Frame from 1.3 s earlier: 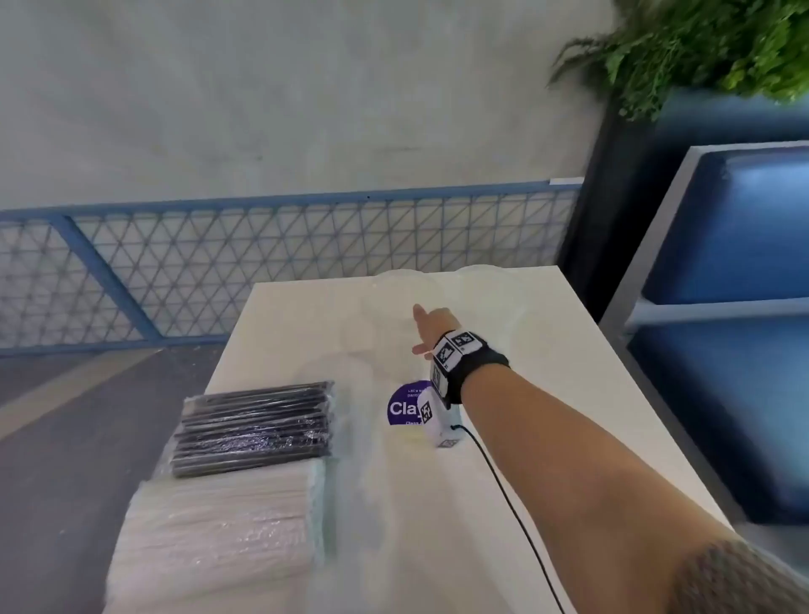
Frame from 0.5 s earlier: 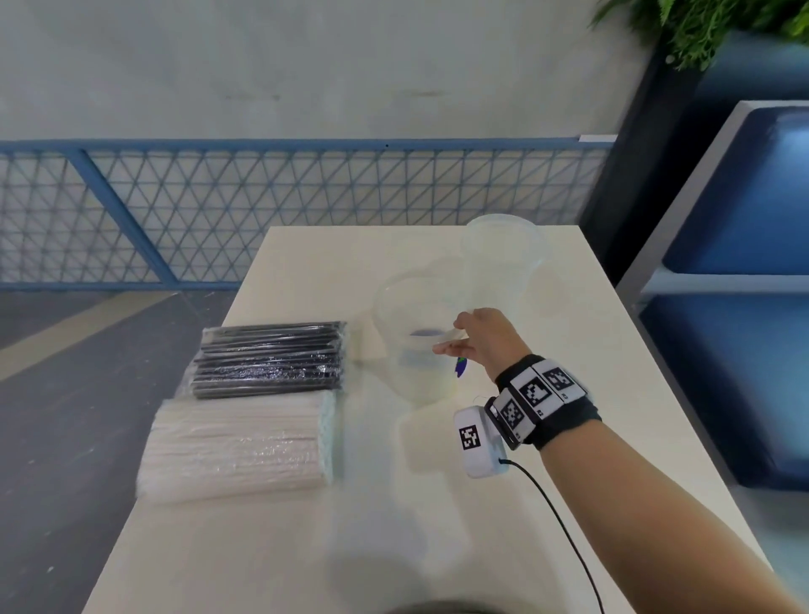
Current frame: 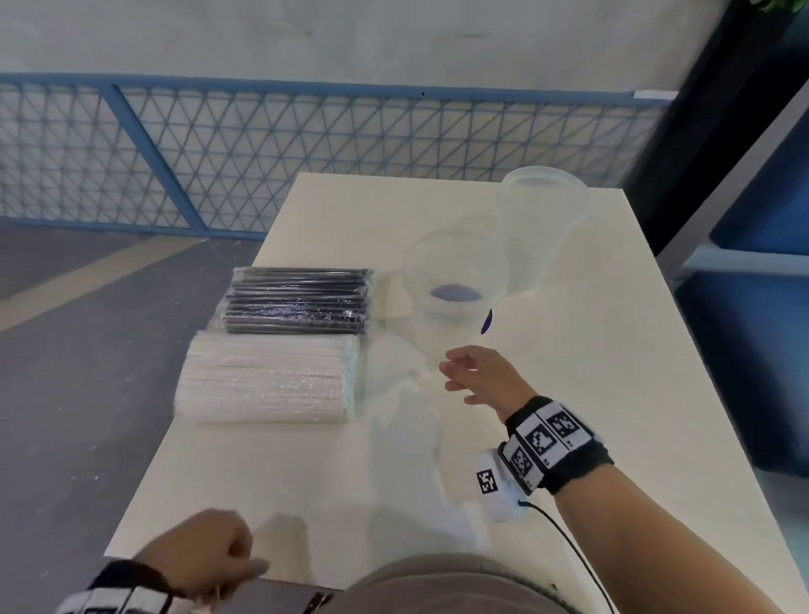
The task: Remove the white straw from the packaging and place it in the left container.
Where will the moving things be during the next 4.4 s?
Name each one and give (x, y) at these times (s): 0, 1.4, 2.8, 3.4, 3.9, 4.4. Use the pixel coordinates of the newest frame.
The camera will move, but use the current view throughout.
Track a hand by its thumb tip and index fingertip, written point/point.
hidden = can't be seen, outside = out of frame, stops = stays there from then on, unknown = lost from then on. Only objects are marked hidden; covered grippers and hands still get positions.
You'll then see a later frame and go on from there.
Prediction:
plastic pack of white straws: (267, 377) (302, 355) (394, 358) (371, 346) (377, 351) (365, 339)

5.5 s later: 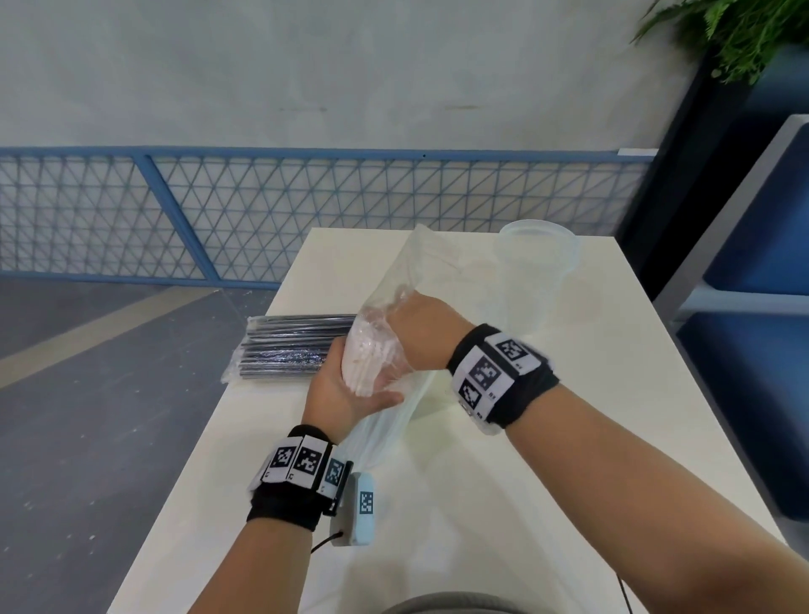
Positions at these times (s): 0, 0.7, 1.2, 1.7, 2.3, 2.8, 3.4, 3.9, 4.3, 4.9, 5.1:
plastic pack of white straws: (378, 377) (381, 383) (386, 382) (397, 380) (388, 375) (389, 374) (389, 369) (382, 367) (389, 371) (378, 370) (370, 368)
bunch of white straws: hidden hidden (389, 337) (407, 326) (391, 329) (404, 304) (409, 299) (432, 272) (437, 257) (487, 229) (520, 217)
left hand: (403, 400)/(365, 341) (400, 403)/(376, 340) (398, 370)/(369, 338) (372, 357)/(373, 342) (363, 325)/(365, 314) (365, 324)/(362, 318) (373, 312)/(371, 318) (368, 308)/(360, 317) (426, 373)/(386, 316) (381, 342)/(358, 316) (368, 335)/(341, 313)
right hand: (375, 373)/(377, 330) (358, 374)/(364, 318) (363, 328)/(373, 314) (392, 276)/(399, 265) (375, 289)/(380, 283) (372, 304)/(395, 282) (382, 298)/(398, 277) (410, 249)/(416, 244) (397, 278)/(405, 270) (469, 205)/(471, 212) (504, 192)/(509, 204)

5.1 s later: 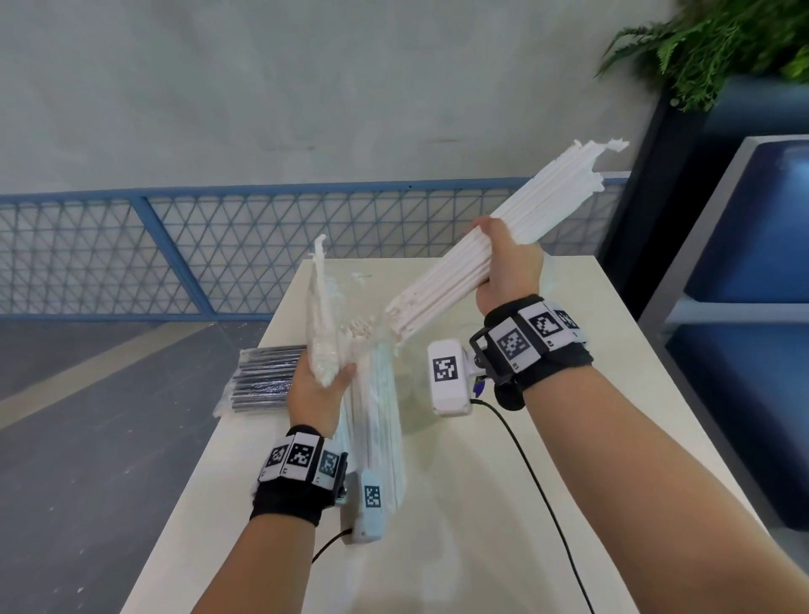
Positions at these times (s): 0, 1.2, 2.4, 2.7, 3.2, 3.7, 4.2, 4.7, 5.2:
plastic pack of white straws: (358, 395) (372, 399) (336, 390) (332, 386) (346, 386) (343, 389) (353, 378) stops
bunch of white straws: (493, 243) (482, 318) stops
left hand: (355, 362)/(329, 342) (367, 382)/(351, 345) (359, 405)/(334, 346) (360, 393)/(337, 344) (364, 398)/(347, 345) (363, 395)/(344, 339) (370, 384)/(348, 335) (369, 391)/(348, 336) (365, 396)/(353, 342)
right hand: (474, 222)/(479, 233) (392, 324)/(416, 287) (381, 356)/(388, 342) (354, 352)/(339, 332) (360, 373)/(370, 322) (358, 363)/(363, 337) (371, 362)/(383, 322) (360, 363)/(379, 323) (352, 364)/(368, 326)

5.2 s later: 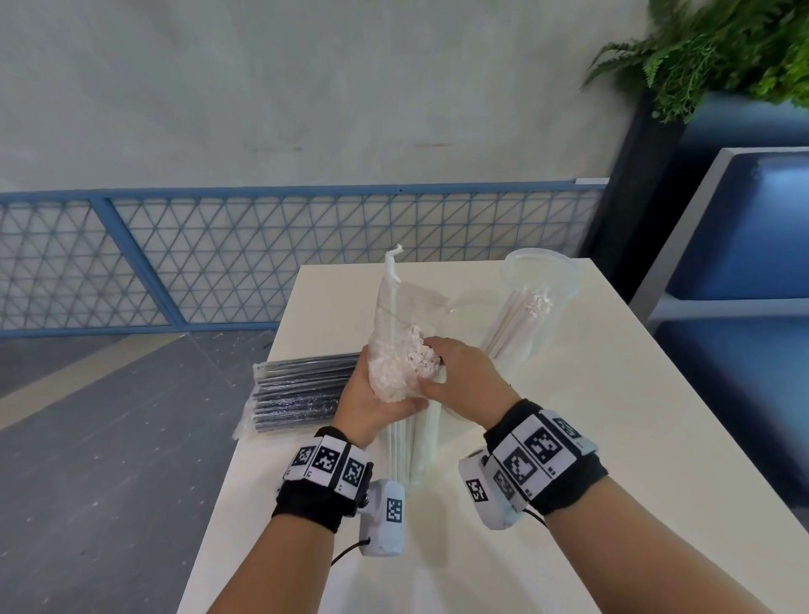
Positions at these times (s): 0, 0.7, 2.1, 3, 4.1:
bunch of white straws: (423, 380) (437, 375) (503, 281) (564, 229) (500, 314)
left hand: (429, 408)/(399, 352) (430, 393)/(400, 348) (439, 385)/(409, 347) (412, 374)/(387, 343) (411, 378)/(392, 347)
right hand: (411, 376)/(418, 335) (426, 320)/(437, 331) (461, 294)/(477, 286) (525, 226)/(536, 226) (488, 276)/(508, 260)

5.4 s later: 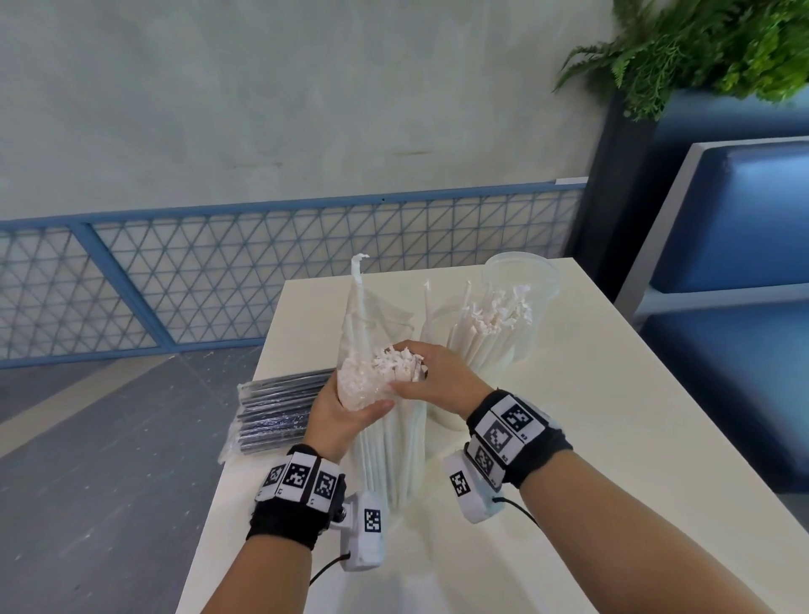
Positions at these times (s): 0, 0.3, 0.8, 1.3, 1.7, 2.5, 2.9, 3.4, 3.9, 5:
bunch of white straws: hidden hidden hidden hidden (411, 398) (435, 346) (430, 359) (495, 279) (555, 233) (474, 316)
left hand: (399, 405)/(372, 364) (388, 390)/(358, 362) (398, 390)/(374, 358) (398, 399)/(381, 363) (405, 391)/(383, 359) (404, 396)/(386, 366) (400, 395)/(378, 364) (384, 388)/(361, 368) (370, 381)/(345, 364) (388, 384)/(366, 364)
right hand: (387, 385)/(384, 356) (400, 366)/(402, 341) (419, 381)/(409, 349) (399, 387)/(409, 367) (387, 385)/(395, 357) (428, 277)/(431, 284) (399, 353)/(407, 340) (481, 252)/(482, 262) (536, 205)/(555, 206) (438, 336)/(523, 276)

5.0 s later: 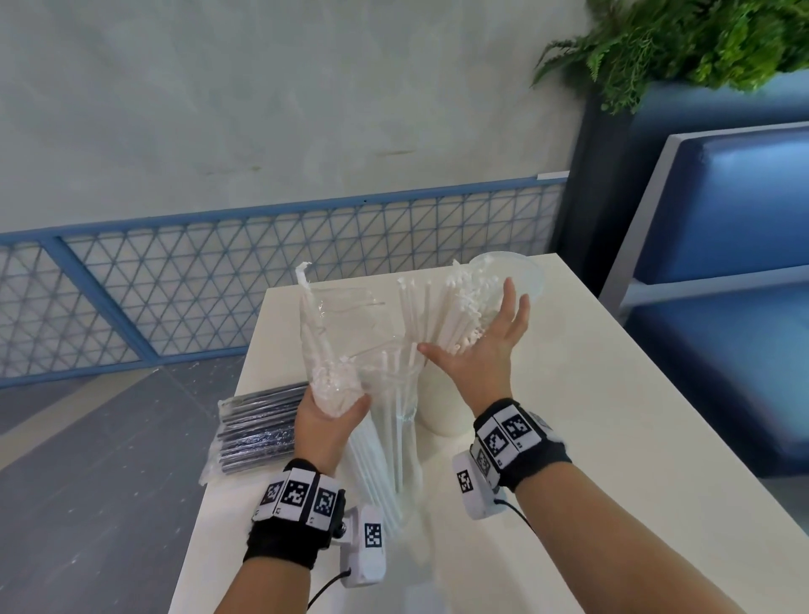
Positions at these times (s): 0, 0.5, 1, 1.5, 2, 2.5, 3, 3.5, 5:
plastic pack of white straws: (365, 405) (365, 407) (364, 409) (363, 417) (378, 433) (381, 430) (378, 424) (377, 419) (384, 416)
bunch of white straws: (455, 323) (454, 308) (440, 315) hidden hidden hidden hidden hidden hidden
bunch of white straws: hidden hidden hidden hidden hidden hidden (397, 410) (430, 360) (443, 324)
left hand: (371, 396)/(347, 376) (373, 396)/(346, 377) (375, 400)/(346, 378) (377, 417)/(361, 387) (404, 450)/(373, 376) (405, 452)/(389, 387) (405, 438)/(395, 393) (393, 421)/(395, 409) (406, 426)/(394, 411)
right hand: (419, 344)/(503, 279) (442, 327)/(473, 283) (443, 297)/(485, 260) (391, 381)/(389, 351) (375, 425)/(373, 388) (383, 435)/(371, 404) (375, 412)/(371, 385) (424, 308)/(423, 302) (408, 337)/(414, 322)

